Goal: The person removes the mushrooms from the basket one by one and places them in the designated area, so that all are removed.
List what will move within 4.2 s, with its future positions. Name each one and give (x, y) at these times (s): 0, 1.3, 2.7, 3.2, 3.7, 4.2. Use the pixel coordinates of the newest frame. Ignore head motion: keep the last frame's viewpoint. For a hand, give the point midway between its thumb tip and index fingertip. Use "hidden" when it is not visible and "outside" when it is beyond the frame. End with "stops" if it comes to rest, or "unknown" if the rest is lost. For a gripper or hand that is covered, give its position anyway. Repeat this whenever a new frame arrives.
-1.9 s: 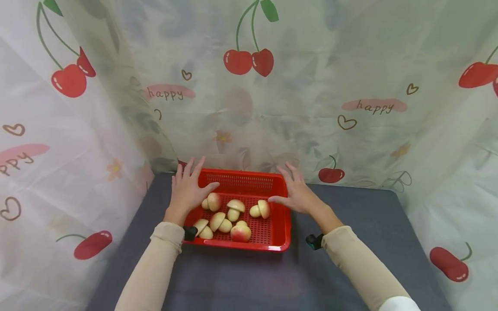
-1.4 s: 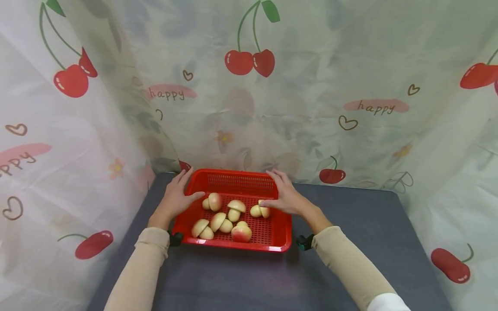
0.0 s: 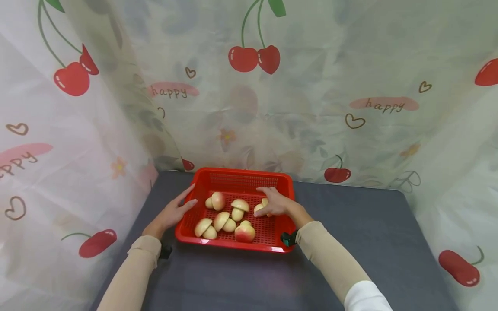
cream toy mushroom with pink cap: (263, 207) (260, 205) (287, 181) (307, 181) (319, 191) (324, 200)
right hand: (255, 199) (259, 202) (286, 180) (307, 179) (319, 188) (324, 195)

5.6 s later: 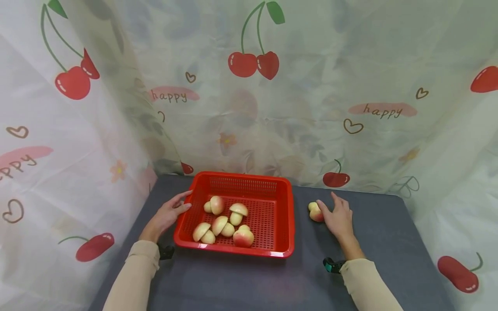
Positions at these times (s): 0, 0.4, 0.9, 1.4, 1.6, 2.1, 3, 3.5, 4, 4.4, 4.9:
right hand: (323, 195) (314, 191) (301, 190) (285, 189) (277, 189) unknown

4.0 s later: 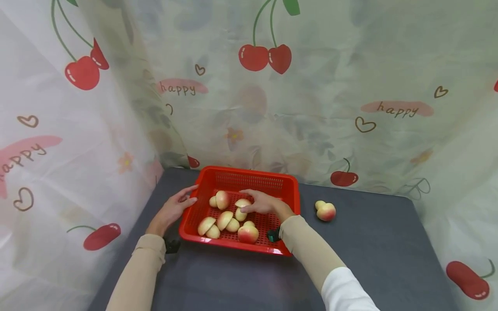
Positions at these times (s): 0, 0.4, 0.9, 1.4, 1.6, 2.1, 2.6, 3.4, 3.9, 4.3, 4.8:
cream toy mushroom with pink cap: (242, 209) (242, 209) (243, 207) (246, 200) (247, 199) (252, 198) (262, 194) (288, 190) (309, 194) (323, 196) (342, 201)
right hand: (240, 199) (240, 201) (241, 201) (245, 195) (246, 195) (250, 194) (261, 191) (287, 187) (306, 189) (321, 192) (340, 196)

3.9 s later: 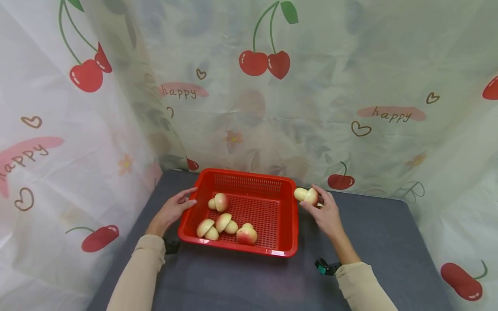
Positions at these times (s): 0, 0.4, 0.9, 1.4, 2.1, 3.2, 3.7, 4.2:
cream toy mushroom with pink cap: (307, 196) (320, 199) (339, 204) (346, 209) (344, 214) stops
right hand: (304, 192) (318, 194) (337, 199) (345, 204) (342, 208) (342, 203) (325, 197) (307, 198)

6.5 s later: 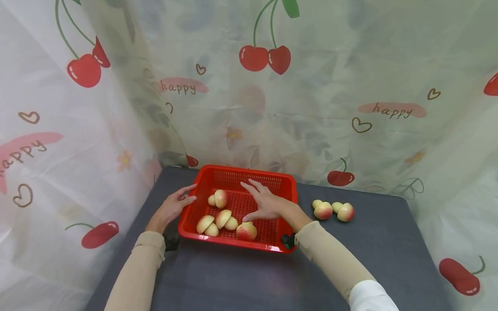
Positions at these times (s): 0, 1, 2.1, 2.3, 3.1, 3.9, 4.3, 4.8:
cream toy mushroom with pink cap: (247, 231) (247, 231) (246, 229) (247, 227) (253, 213) (270, 206) (282, 204) (298, 203)
right hand: (243, 199) (243, 222) (244, 224) (244, 222) (252, 209) (269, 202) (279, 202) (296, 199)

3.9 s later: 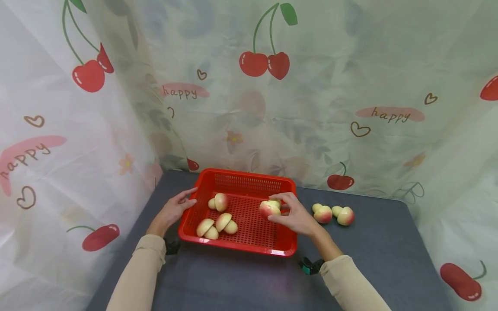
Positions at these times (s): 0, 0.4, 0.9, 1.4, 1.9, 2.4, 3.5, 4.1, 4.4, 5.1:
cream toy mushroom with pink cap: (270, 209) (281, 208) (298, 206) (322, 204) (346, 208) (364, 209) (366, 221) stops
right hand: (268, 206) (279, 205) (296, 203) (319, 199) (341, 204) (359, 205) (364, 214) (369, 207) (356, 202) (326, 200)

